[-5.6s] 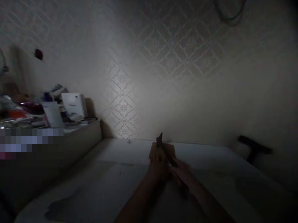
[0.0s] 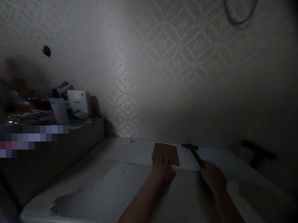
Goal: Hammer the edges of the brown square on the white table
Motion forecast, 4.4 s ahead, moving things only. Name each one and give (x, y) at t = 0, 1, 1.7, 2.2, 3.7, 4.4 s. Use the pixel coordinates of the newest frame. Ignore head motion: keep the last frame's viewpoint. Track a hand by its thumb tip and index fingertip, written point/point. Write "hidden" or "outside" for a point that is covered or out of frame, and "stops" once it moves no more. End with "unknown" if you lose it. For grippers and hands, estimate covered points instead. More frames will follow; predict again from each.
left hand: (177, 174)/(168, 159) (171, 167)/(169, 161) (165, 157)/(166, 157) (153, 148)/(153, 146) unknown
right hand: (203, 168)/(199, 164) (204, 169)/(202, 166) (187, 162)/(187, 155) (174, 165)/(172, 159) (173, 166)/(170, 160) (174, 165)/(170, 163)

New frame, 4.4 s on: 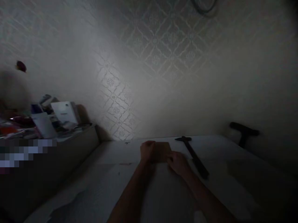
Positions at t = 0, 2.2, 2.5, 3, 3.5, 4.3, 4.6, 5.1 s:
hammer with a wooden handle: (193, 154) hidden (176, 150) (163, 153) stops

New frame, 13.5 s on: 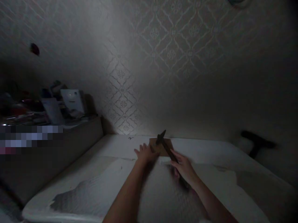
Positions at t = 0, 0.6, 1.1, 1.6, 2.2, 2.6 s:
hammer with a wooden handle: (170, 153) (170, 152) (177, 152) (188, 154) (186, 156) (188, 158)
left hand: (159, 153)/(150, 145) (159, 153)/(150, 145) (160, 153)/(150, 145) (160, 155)/(151, 147) (145, 141)/(144, 138) (127, 139)/(128, 137)
right hand: (171, 161)/(168, 149) (171, 161)/(168, 149) (179, 158)/(176, 147) (191, 160)/(188, 154) (190, 161)/(186, 156) (171, 159)/(168, 151)

